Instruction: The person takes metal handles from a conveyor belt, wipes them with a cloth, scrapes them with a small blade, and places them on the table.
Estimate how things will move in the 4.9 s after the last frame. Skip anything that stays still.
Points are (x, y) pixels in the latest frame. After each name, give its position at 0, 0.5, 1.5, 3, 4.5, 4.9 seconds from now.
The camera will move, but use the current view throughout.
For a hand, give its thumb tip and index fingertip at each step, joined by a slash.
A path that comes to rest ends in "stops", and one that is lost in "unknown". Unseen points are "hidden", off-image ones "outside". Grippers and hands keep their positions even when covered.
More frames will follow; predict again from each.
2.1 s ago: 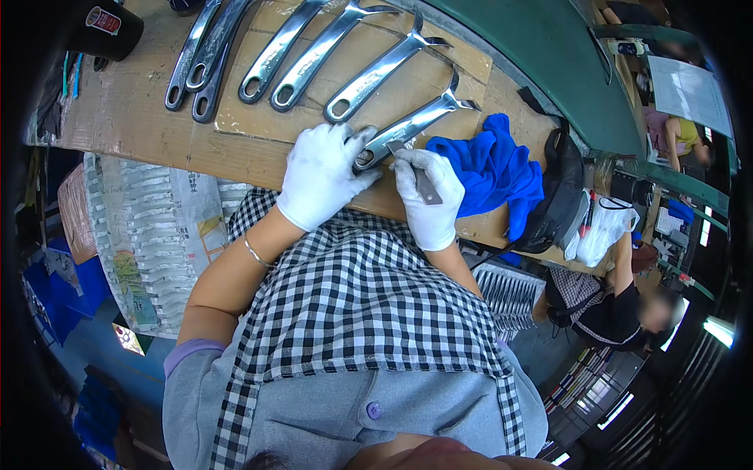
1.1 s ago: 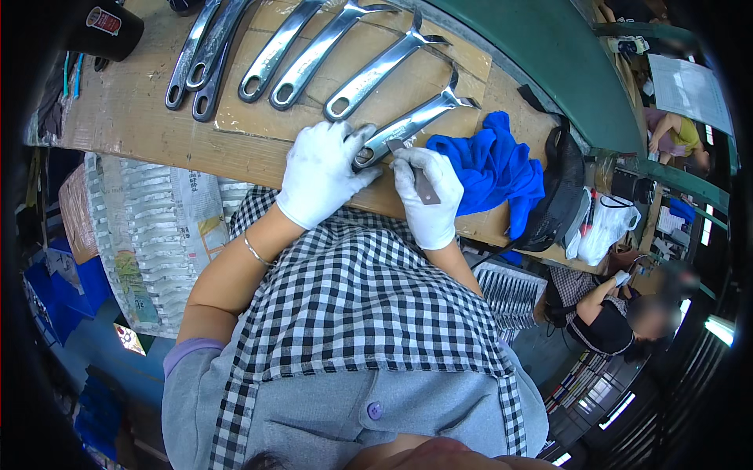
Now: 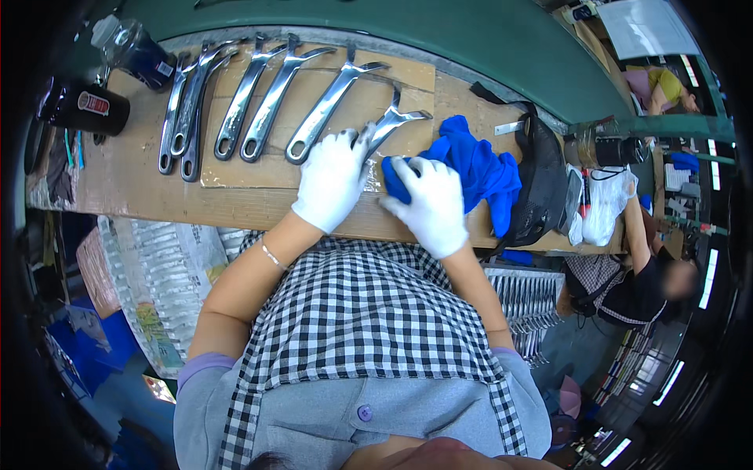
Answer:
blue cloth: (471, 168) (473, 161) (492, 170) (489, 160) (493, 164) (480, 167)
forked metal handle: (379, 134) (361, 154) (368, 143) (489, 19) stops
forked metal handle: hidden outside outside (405, 50) (377, 128) (390, 126)
left hand: (366, 171)/(373, 127) (360, 166)/(366, 168) (344, 165)/(334, 150) (409, 93)/(400, 75) (322, 166)/(334, 136) (375, 163)/(381, 124)
right hand: (399, 186)/(408, 158) (376, 128)/(373, 112) (432, 130)/(440, 123) (435, 133)/(446, 133) (439, 146)/(449, 140) (405, 187)/(404, 161)

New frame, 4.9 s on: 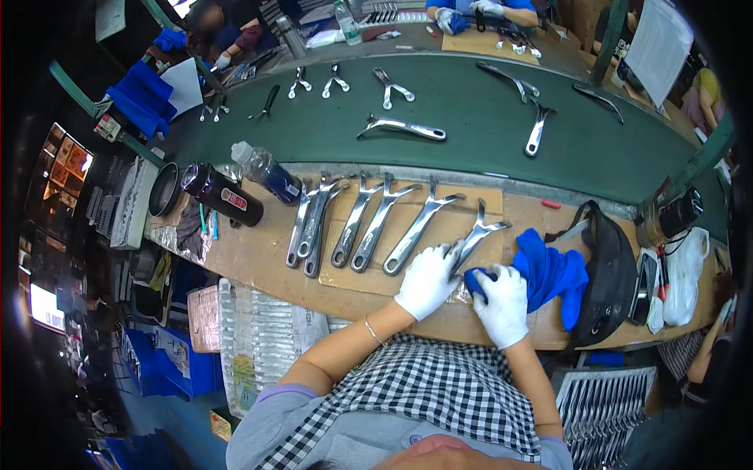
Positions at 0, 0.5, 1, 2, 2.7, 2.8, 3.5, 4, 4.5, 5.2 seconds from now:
blue cloth: (544, 273) (550, 269) (537, 258) (539, 259) (542, 258) (542, 259) (542, 261) (544, 257) (560, 259) (540, 266)
forked metal handle: (468, 244) (447, 262) (439, 267) (441, 258) (438, 257) (440, 257) (444, 265) (444, 262) (446, 256) (449, 264)
left hand: (458, 276)/(461, 243) (449, 275)/(458, 264) (445, 274)/(452, 274) (442, 271)/(445, 277) (440, 270)/(442, 276) (442, 270)/(443, 276) (446, 277)/(440, 279) (443, 275)/(441, 279) (429, 274)/(417, 265) (437, 280)/(430, 271)
right hand: (481, 296)/(480, 273) (500, 272)/(506, 254) (464, 245)/(461, 226) (456, 239)/(455, 235) (464, 245)/(470, 241) (458, 241)/(465, 236) (461, 238)/(468, 232) (466, 228)/(472, 220) (521, 226)/(531, 214) (476, 267)/(469, 249)

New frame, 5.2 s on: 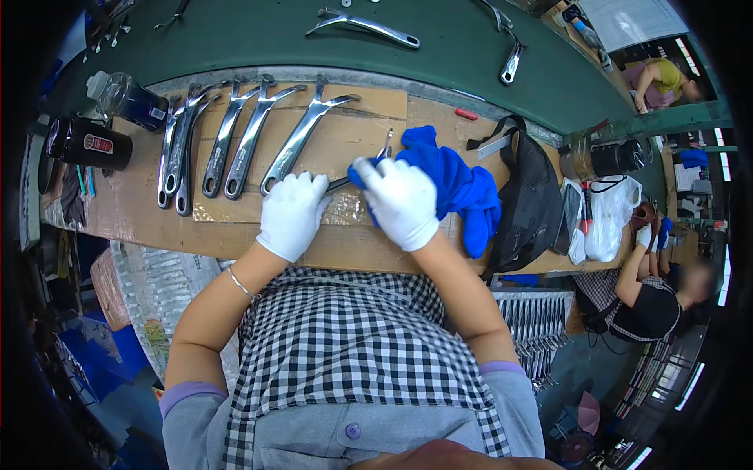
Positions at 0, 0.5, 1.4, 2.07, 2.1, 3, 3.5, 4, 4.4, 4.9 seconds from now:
blue cloth: (453, 182) (473, 174) (474, 175) (461, 156) (459, 159) (457, 182) (458, 184) (450, 173) (457, 179) (466, 185)
forked metal handle: (339, 182) (348, 169) (506, 70) stops
forked metal handle: (371, 27) (371, 27) (381, 128) (352, 160) (349, 162) (356, 165) (344, 172) (334, 187) (335, 182) (323, 182)
left hand: (329, 199)/(319, 189) (325, 197)/(315, 184) (363, 187)/(374, 159) (323, 233)/(320, 180) (322, 233)/(317, 177) (328, 209)/(329, 166) (346, 187)/(354, 178) (331, 191)/(339, 199) (337, 196)/(340, 201) (320, 200)/(306, 190)
right hand: (374, 181)/(365, 160) (413, 157)/(409, 134) (416, 160)/(426, 145) (371, 103)/(382, 103) (364, 112)/(376, 110) (384, 220)/(381, 198) (386, 211)/(388, 186) (347, 151)/(342, 134) (365, 173)/(364, 166) (393, 163)/(398, 148)

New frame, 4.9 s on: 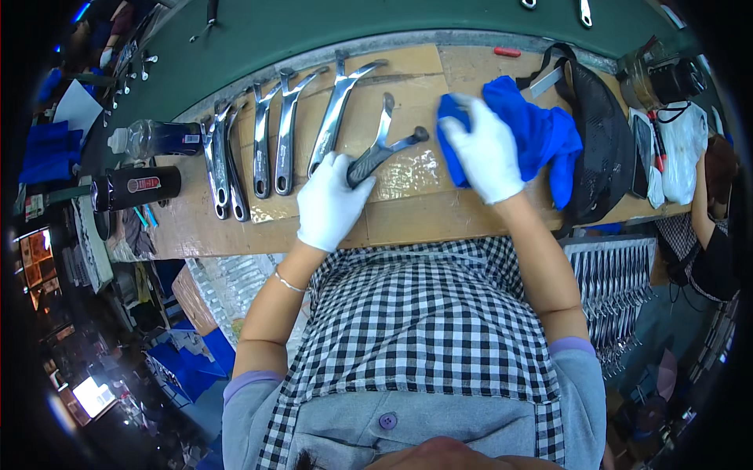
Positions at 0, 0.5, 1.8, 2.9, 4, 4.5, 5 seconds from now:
blue cloth: (527, 135) (514, 135) (503, 112) (502, 131) (472, 142) (476, 138) (514, 134)
forked metal handle: (368, 161) (381, 166) hidden outside stops
forked metal handle: (332, 121) (332, 121) (383, 141) (375, 150) (378, 144) (379, 142) (380, 124)
left hand: (376, 177)/(358, 170) (379, 181)/(367, 175) (388, 171)/(380, 132) (381, 208)/(363, 158) (385, 193)/(370, 154) (386, 190)/(369, 151) (396, 151)/(379, 115)
right hand: (441, 125)/(445, 106) (414, 154)/(409, 136) (381, 93)/(394, 83) (435, 182)/(426, 160) (410, 193)/(387, 176) (401, 185)/(382, 170) (449, 163)/(439, 140)

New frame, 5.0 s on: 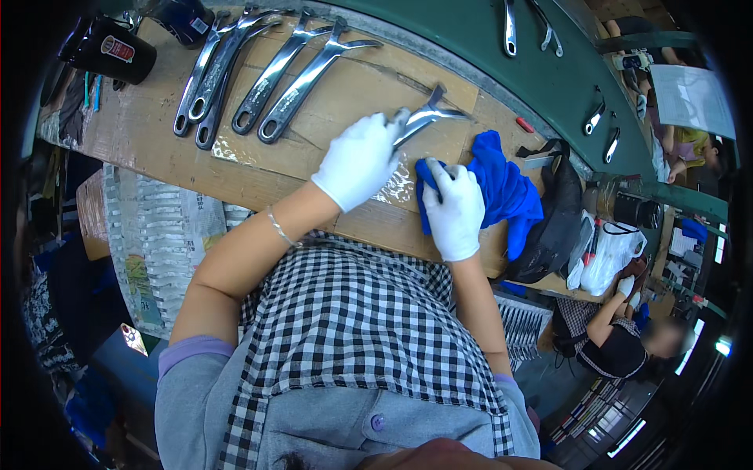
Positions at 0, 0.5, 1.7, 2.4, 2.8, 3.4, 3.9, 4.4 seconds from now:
blue cloth: (500, 190) (489, 170) (489, 188) (497, 189) (489, 188) (495, 189) (499, 191) (499, 196)
forked metal handle: (409, 126) (365, 151) (372, 164) (367, 170) (371, 163) (370, 168) (355, 172) (405, 196)
left hand: (395, 153)/(401, 114) (364, 169)/(369, 172) (365, 174)/(361, 172) (358, 167)/(364, 171) (364, 170)/(365, 175) (363, 172)/(361, 176) (354, 164)/(358, 167) (384, 181)/(378, 178)
right hand: (431, 186)/(434, 162) (384, 112)/(381, 95) (382, 133)/(387, 131) (409, 130)/(417, 126) (377, 133)/(384, 127) (390, 125)/(399, 123) (397, 143)/(413, 140) (395, 119)/(380, 113)

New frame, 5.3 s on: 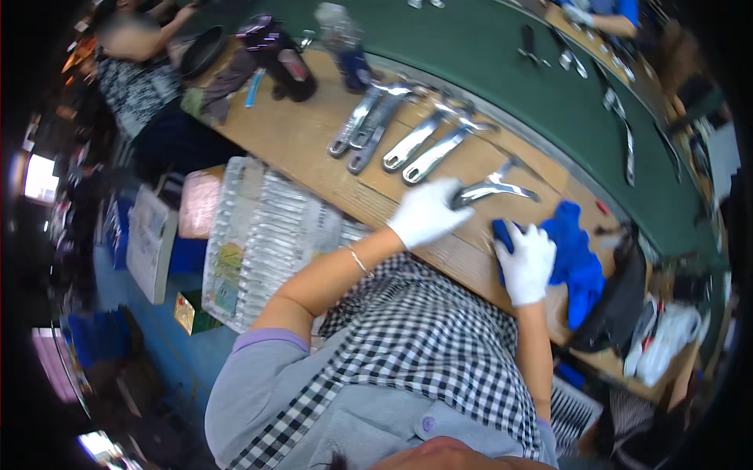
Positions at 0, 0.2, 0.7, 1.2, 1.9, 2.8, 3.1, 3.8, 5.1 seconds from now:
blue cloth: (567, 256) (576, 254) (578, 248) (579, 247) (567, 241) (575, 227) (574, 227) (566, 243) (567, 245)
forked metal handle: (478, 192) (475, 201) (485, 208) (547, 155) (605, 140) stops
forked metal handle: (442, 150) (442, 150) (442, 150) (442, 150) (496, 191) (489, 200) (485, 205) (479, 209) (479, 209)
left hand: (466, 210)/(459, 197) (450, 211)/(445, 199) (451, 218)/(449, 205) (535, 145)/(521, 124) (481, 212)/(484, 179) (459, 236)/(466, 199) (434, 250)/(449, 206) (431, 248)/(446, 204) (463, 200)/(466, 194)
right hand: (505, 239)/(516, 222) (527, 209)/(537, 201) (507, 212)/(509, 198) (535, 212)/(542, 220) (500, 242)/(506, 225) (505, 155)/(513, 155) (510, 148)/(518, 153) (488, 204)/(500, 202) (507, 217)/(521, 213)

